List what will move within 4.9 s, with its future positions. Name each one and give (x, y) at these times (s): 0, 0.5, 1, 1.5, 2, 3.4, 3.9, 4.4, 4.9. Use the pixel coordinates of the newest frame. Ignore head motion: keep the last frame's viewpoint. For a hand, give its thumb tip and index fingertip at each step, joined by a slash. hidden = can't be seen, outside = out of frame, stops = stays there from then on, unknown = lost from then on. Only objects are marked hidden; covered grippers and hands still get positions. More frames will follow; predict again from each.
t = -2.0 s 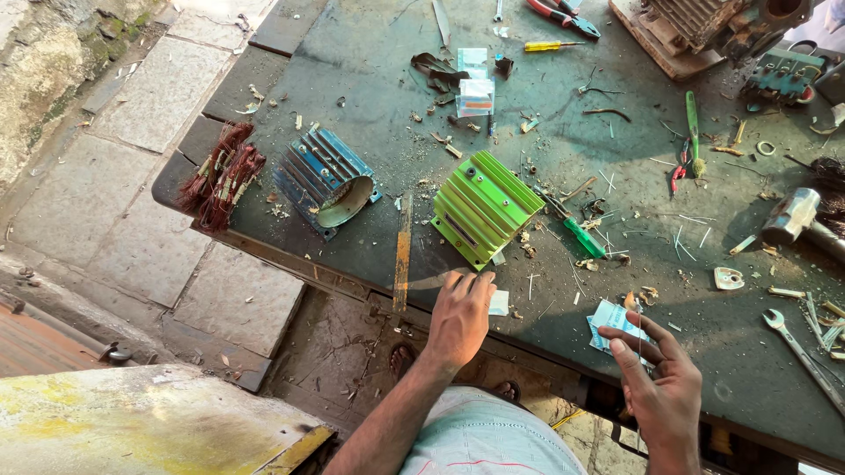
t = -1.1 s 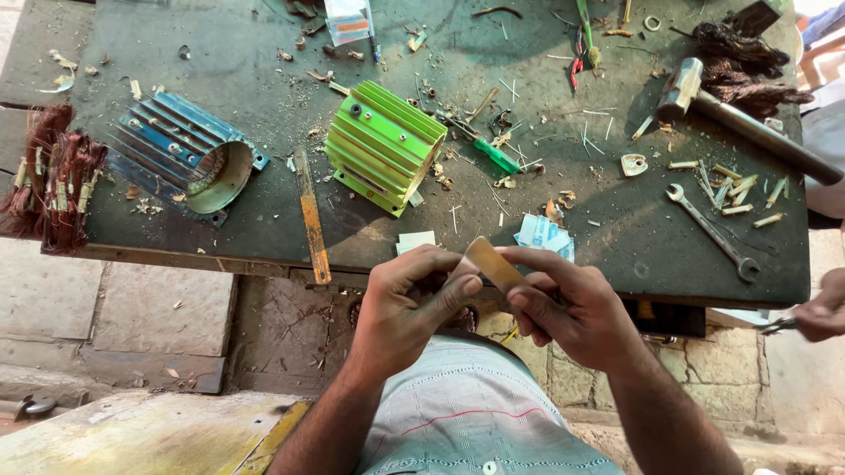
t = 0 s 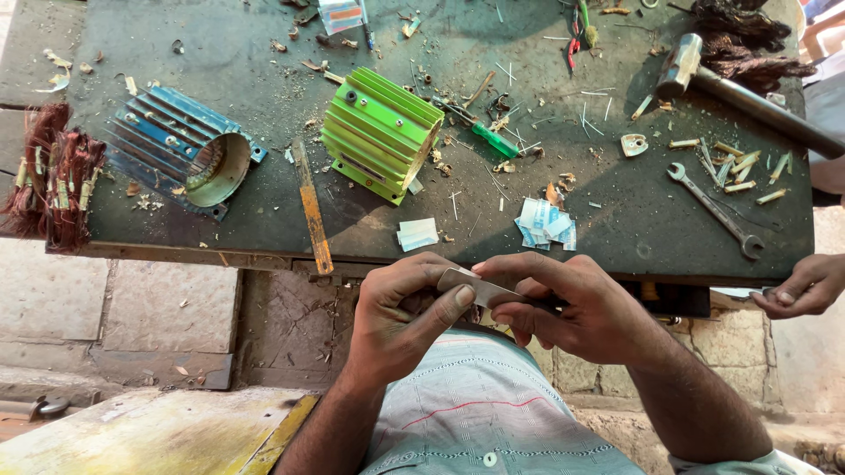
flat metal strip: (494, 294) (503, 303) (515, 315) (515, 320) (630, 257) (637, 297) (559, 290) (477, 268) (490, 274)
white insulation paper piece: (465, 274) (459, 299) (454, 323) (466, 345) (518, 281) (521, 306) (489, 294) (487, 304) (485, 313)
left hand: (466, 297)/(472, 287) (462, 293)/(469, 288) (467, 297)/(476, 287) (487, 328)/(490, 322) (520, 277)/(519, 261) (553, 289)/(559, 281) (498, 277)/(495, 272) (468, 288)/(459, 286) (468, 295)/(471, 298)
right hand: (502, 317)/(480, 264) (517, 348)/(468, 256) (507, 371)/(469, 265) (523, 349)/(486, 292) (608, 263)/(583, 252) (568, 292)/(573, 288) (558, 264)/(541, 260) (490, 282)/(479, 282) (507, 285)/(487, 298)

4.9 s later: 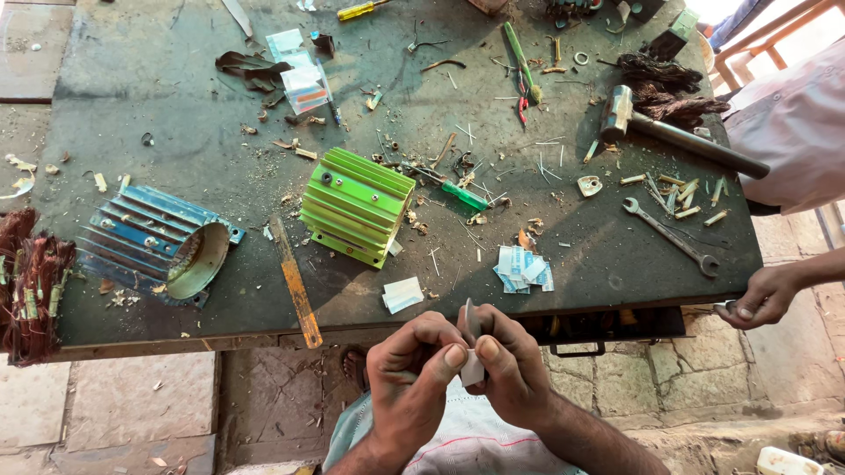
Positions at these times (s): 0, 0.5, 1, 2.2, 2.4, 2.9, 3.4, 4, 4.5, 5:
flat metal strip: (471, 330) (513, 320) (488, 349) hidden hidden (555, 331) (503, 327) (519, 329) (484, 325) (480, 332)
white insulation paper piece: (471, 368) (460, 340) (464, 349) (471, 337) (465, 357) (441, 363) (465, 335) hidden hidden hidden
white insulation paper piece: hidden hidden hidden hidden hidden hidden hidden (435, 304) (445, 308) (456, 313)
left hand: (454, 355)/(457, 357) (456, 330)/(456, 325) (469, 358)/(455, 322) (476, 368)/(475, 376) (485, 388)/(480, 388) (457, 386)/(447, 400) (465, 340)/(464, 310) (443, 314)/(443, 304) (465, 339)/(461, 322) (457, 337)/(460, 325)
right hand: (489, 340)/(472, 352) (480, 331)/(479, 324) (469, 370)/(489, 365) (485, 367)/(473, 314) (490, 375)/(451, 349) (554, 317)/(506, 288) (489, 348)/(499, 288) (524, 338)/(508, 302) (496, 343)/(472, 302) (495, 350)/(473, 309)

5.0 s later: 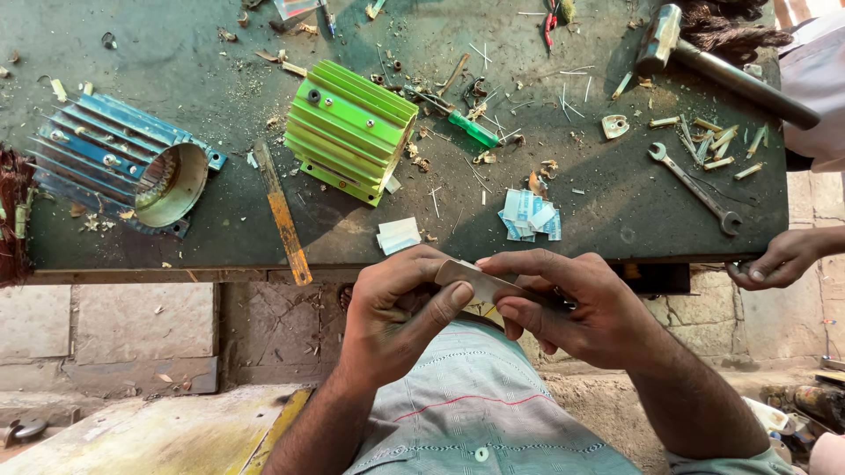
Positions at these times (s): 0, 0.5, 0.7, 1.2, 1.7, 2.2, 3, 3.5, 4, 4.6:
flat metal strip: (491, 289) (494, 303) (495, 310) (504, 322) (568, 243) (567, 255) (598, 276) (540, 294) (620, 311) (680, 259)
white insulation paper piece: (466, 267) (459, 275) (457, 289) (453, 326) (454, 289) (476, 296) (494, 321) (545, 314) (628, 350) (604, 296)
left hand: (465, 294)/(469, 280) (456, 295)/(461, 290) (456, 298)/(462, 291) (468, 304)/(463, 316) (454, 288)/(462, 268) (466, 296)/(463, 283) (481, 309)/(479, 301) (536, 317)/(534, 310) (633, 332)/(627, 326) (595, 294)/(599, 276)
right hand: (507, 310)/(485, 263) (509, 343)/(464, 257) (514, 364)/(464, 261) (506, 368)/(475, 274) (541, 262)/(524, 229) (500, 296)/(489, 285) (550, 305)/(514, 278) (572, 309)/(528, 303) (648, 318)/(612, 337) (641, 291)/(624, 280)

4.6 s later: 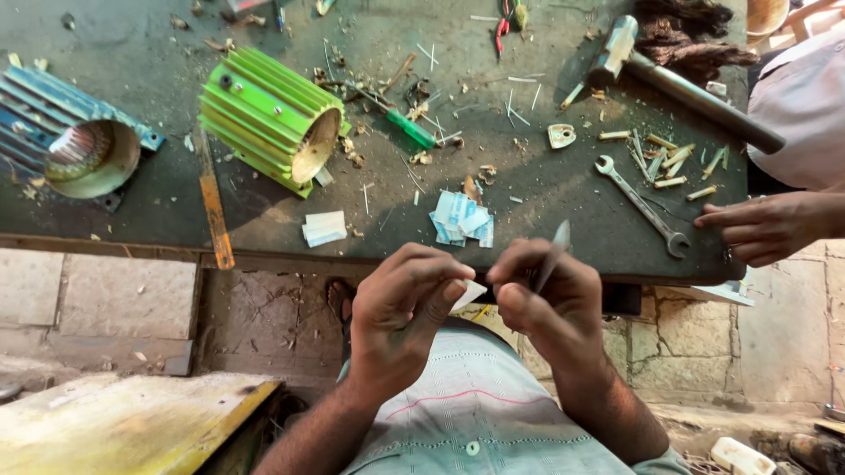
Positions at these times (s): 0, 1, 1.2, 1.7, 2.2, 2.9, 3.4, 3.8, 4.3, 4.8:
flat metal strip: (551, 261) (410, 253) (372, 245) (362, 301) (415, 321) (456, 251) (475, 220) (466, 220) (422, 271) (382, 250)
white insulation paper piece: (466, 294) (352, 240) (327, 229) (328, 266) (291, 289) (302, 211) hidden hidden hidden hidden
white paper piece with blue stripe: hidden hidden hidden hidden hidden hidden hidden (317, 219) (313, 214) (336, 236)
left hand: (459, 291)/(462, 273) (351, 266)/(342, 276) (326, 255)/(328, 266) (319, 289)/(328, 291) (301, 318)/(301, 321) (309, 228)/(288, 197) (326, 246)/(314, 214) (326, 242)/(313, 221) (307, 223)/(333, 215) (332, 247)/(345, 239)
right hand: (504, 291)/(497, 280) (374, 264)/(373, 259) (374, 255)/(370, 218) (354, 291)/(343, 242) (417, 277)/(378, 257) (467, 207)/(496, 174) (455, 227)/(474, 193) (448, 230)/(465, 198) (415, 262)/(411, 230) (387, 265)/(377, 223)

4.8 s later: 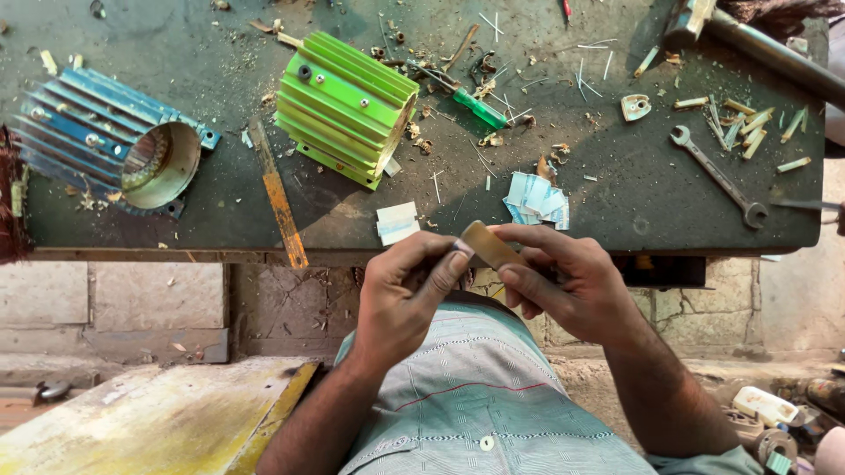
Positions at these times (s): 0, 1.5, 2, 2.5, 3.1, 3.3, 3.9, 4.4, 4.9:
flat metal strip: (503, 259) (494, 297) (500, 307) (526, 262) (575, 243) (573, 251) (592, 272) (608, 212) hidden
white paper piece with blue stripe: (462, 248) (460, 271) (467, 281) (475, 292) (511, 277) (509, 282) (509, 292) hidden hidden
left hand: (462, 260)/(468, 249) (459, 289)/(465, 282) (462, 292)/(468, 288) (476, 308)/(476, 292) (496, 300)/(497, 276) (499, 298)/(498, 281) (506, 307)/(504, 285) (502, 302)/(489, 282) (495, 295)/(491, 283)
right hand: (510, 274)/(495, 230) (507, 326)/(464, 253) (504, 351)/(466, 260) (528, 292)/(521, 219) (530, 273)/(516, 266) (525, 277)/(512, 270) (522, 296)/(522, 288) (553, 239)/(549, 231) (541, 184)/(542, 180)

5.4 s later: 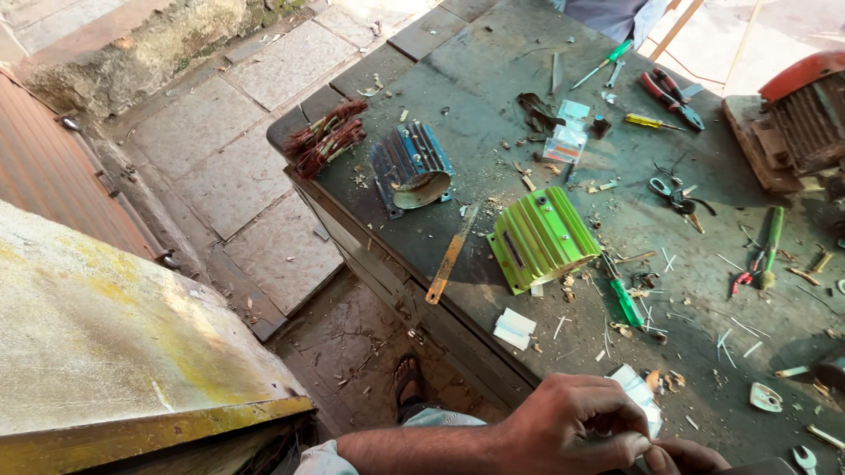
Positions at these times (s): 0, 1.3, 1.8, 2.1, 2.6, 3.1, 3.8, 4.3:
flat metal strip: hidden hidden (677, 397) (674, 379) hidden hidden (652, 460) hidden
white paper piece with blue stripe: hidden hidden (619, 423) (621, 418) (593, 386) (607, 410) (600, 404) (605, 412)
left hand: (633, 442)/(632, 438) (653, 454)/(648, 445) (618, 405)/(622, 405) (612, 390)/(619, 390) (589, 370)/(598, 366) (608, 398)/(628, 377) (602, 437)/(586, 435) (595, 425)/(585, 426)
right hand: (651, 443)/(650, 442) (683, 442)/(671, 428) (667, 419)/(654, 406) (672, 407)/(651, 403) (684, 446)/(672, 462) (624, 425)/(632, 446) (612, 439)/(607, 437) (594, 445)/(630, 401)

